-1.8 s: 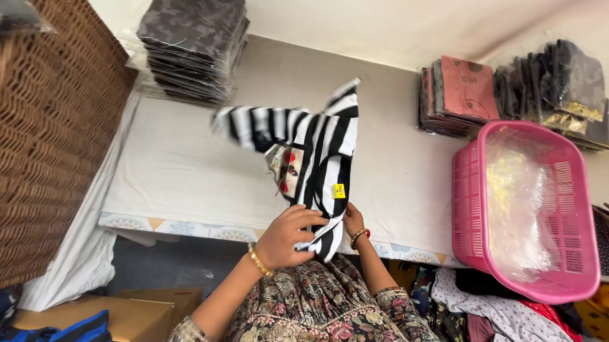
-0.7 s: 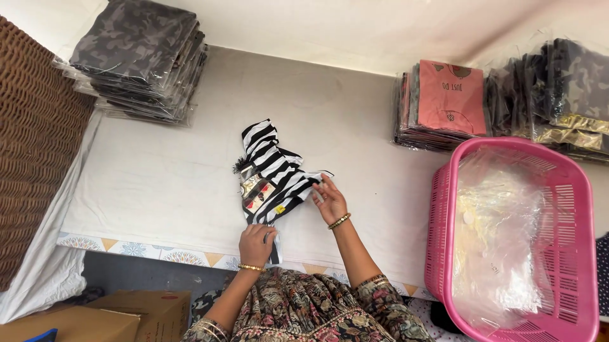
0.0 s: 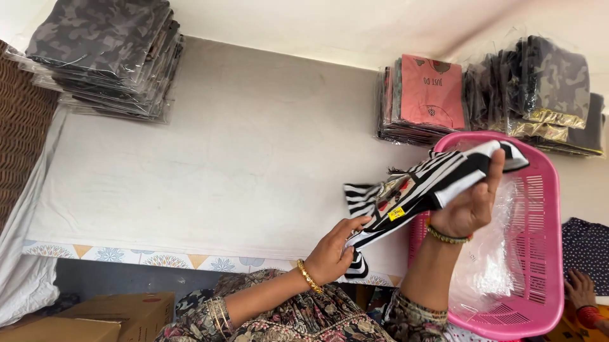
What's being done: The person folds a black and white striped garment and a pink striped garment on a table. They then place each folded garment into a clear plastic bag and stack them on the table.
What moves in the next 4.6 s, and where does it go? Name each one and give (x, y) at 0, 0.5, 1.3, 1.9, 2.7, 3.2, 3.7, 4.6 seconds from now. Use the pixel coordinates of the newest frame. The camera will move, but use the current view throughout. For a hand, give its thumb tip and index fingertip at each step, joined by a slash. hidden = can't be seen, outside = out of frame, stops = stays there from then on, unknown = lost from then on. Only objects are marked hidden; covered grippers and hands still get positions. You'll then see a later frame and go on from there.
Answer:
black and white striped T-shirt: (419, 190) (284, 163) (292, 168) (288, 168) (295, 164) (292, 177) (289, 195) (287, 191)
left hand: (348, 247)/(369, 216) (217, 192)/(201, 176) (238, 208)/(228, 191) (224, 204)/(230, 205) (234, 186)/(220, 186) (226, 205)/(213, 198) (223, 214)/(211, 202) (234, 162)/(229, 151)
right hand: (480, 186)/(496, 150) (231, 151)/(235, 126) (336, 226)/(337, 218) (337, 221)/(338, 216) (335, 204)/(352, 192) (344, 214)/(355, 204) (346, 226)/(360, 208) (333, 181)/(334, 169)

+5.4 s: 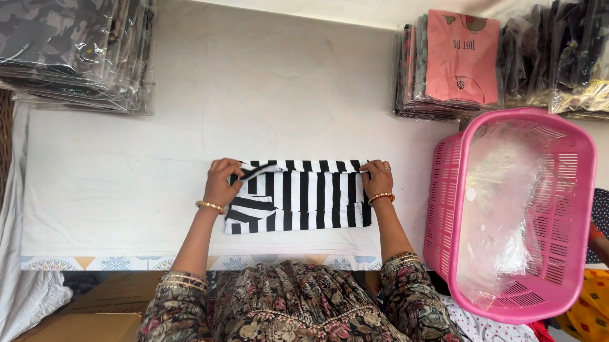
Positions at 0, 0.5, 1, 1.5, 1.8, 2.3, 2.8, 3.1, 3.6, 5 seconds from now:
black and white striped T-shirt: (300, 195) (300, 198) (301, 197) (299, 185) (300, 183) (300, 186) (298, 188) (298, 188) (291, 191) (250, 184)
left hand: (239, 182)/(239, 176) (236, 174)/(236, 165) (235, 175)/(231, 171) (258, 185)/(259, 177) (257, 186)/(256, 179) (254, 193)/(252, 188) (279, 191)/(277, 167) (301, 199)/(299, 178) (349, 242)/(359, 218) (233, 220)/(222, 206)
right hand: (366, 172)/(362, 170) (364, 169)/(362, 157) (367, 170)/(370, 166) (356, 175)/(354, 166) (359, 175)/(358, 164) (362, 178)/(360, 171) (327, 186)/(338, 163) (372, 167)/(378, 157) (358, 167)/(364, 162) (225, 151)/(223, 144)

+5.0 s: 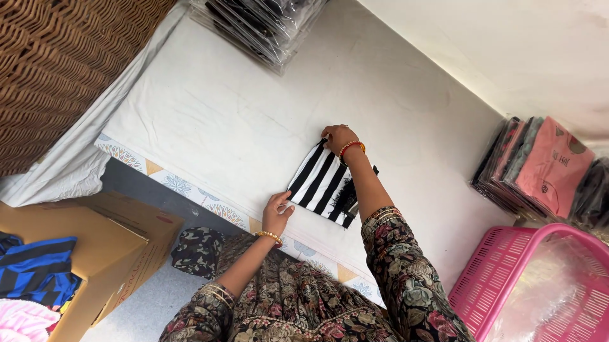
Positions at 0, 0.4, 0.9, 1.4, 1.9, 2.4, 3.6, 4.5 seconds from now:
black and white striped T-shirt: (328, 185) (327, 187) (369, 190) (382, 192) (351, 203) (353, 201) (350, 202) (347, 202)
left hand: (294, 208)/(291, 191) (303, 194)/(291, 173) (337, 195)/(332, 184) (339, 193)/(351, 193) (330, 170)/(332, 169) (346, 164)/(342, 171) (329, 178)/(324, 183) (319, 201)/(313, 206)
right hand: (325, 147)/(325, 140) (329, 155)/(332, 148) (409, 198)/(415, 190) (404, 230)/(410, 226) (392, 208)/(391, 204) (391, 188)/(389, 192) (382, 208)/(380, 213) (369, 227)/(368, 230)

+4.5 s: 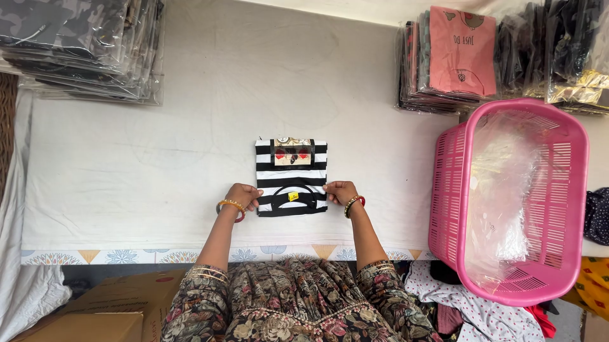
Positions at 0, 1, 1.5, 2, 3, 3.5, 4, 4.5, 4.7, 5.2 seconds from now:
left hand: (263, 192)/(260, 199) (267, 208)/(254, 200) (294, 170)/(294, 148) (303, 185)/(301, 161) (260, 143)/(255, 146) (260, 141)/(258, 140) (277, 160)/(275, 142) (281, 199)/(282, 175) (274, 214)/(277, 190) (279, 219)/(283, 194)
right hand: (324, 187)/(325, 189) (326, 198)/(329, 189) (294, 169)/(300, 146) (301, 160)/(303, 142) (334, 150)/(343, 139) (324, 141)/(334, 135) (306, 161)/(314, 141) (301, 194)/(306, 171) (303, 202)/(309, 180) (294, 210)/(300, 185)

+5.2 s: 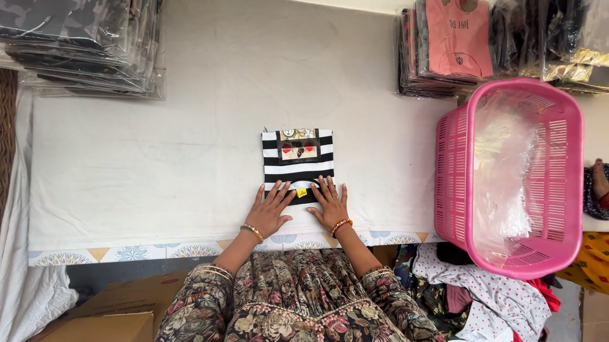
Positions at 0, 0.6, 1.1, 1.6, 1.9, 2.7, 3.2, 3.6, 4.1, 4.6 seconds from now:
clear plastic bag: hidden hidden hidden hidden hidden (496, 183) (539, 155) (346, 177) (302, 148) (298, 138)
left hand: (293, 216)/(296, 191) (294, 223)/(294, 196) (288, 227)/(281, 203) (298, 227)/(293, 201) (297, 229)/(294, 202) (292, 232)/(288, 205) (292, 224)/(288, 202) (235, 188)/(260, 177) (264, 174)/(264, 169) (265, 196)/(260, 179)
right hand: (307, 207)/(312, 182) (316, 214)/(315, 191) (466, 173)/(488, 160) (454, 175)/(456, 160) (458, 160)/(462, 149) (453, 177)/(451, 173) (519, 164)/(522, 168) (342, 209)/(337, 215) (343, 176)/(339, 179) (332, 179)/(342, 163)

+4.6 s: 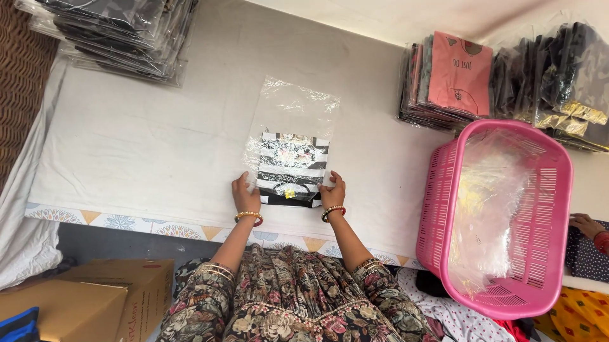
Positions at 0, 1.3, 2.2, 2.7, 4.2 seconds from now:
black and white striped T-shirt: (291, 170) (306, 169) (332, 174) (309, 201) (308, 175)
left hand: (252, 190)/(250, 173) (276, 197)/(275, 185) (292, 179)/(287, 180) (286, 183)/(290, 179) (291, 181)/(309, 170)
right hand: (320, 185)/(332, 171) (315, 191)/(313, 178) (351, 207)/(346, 187) (328, 230)/(320, 216) (314, 192)/(311, 174)

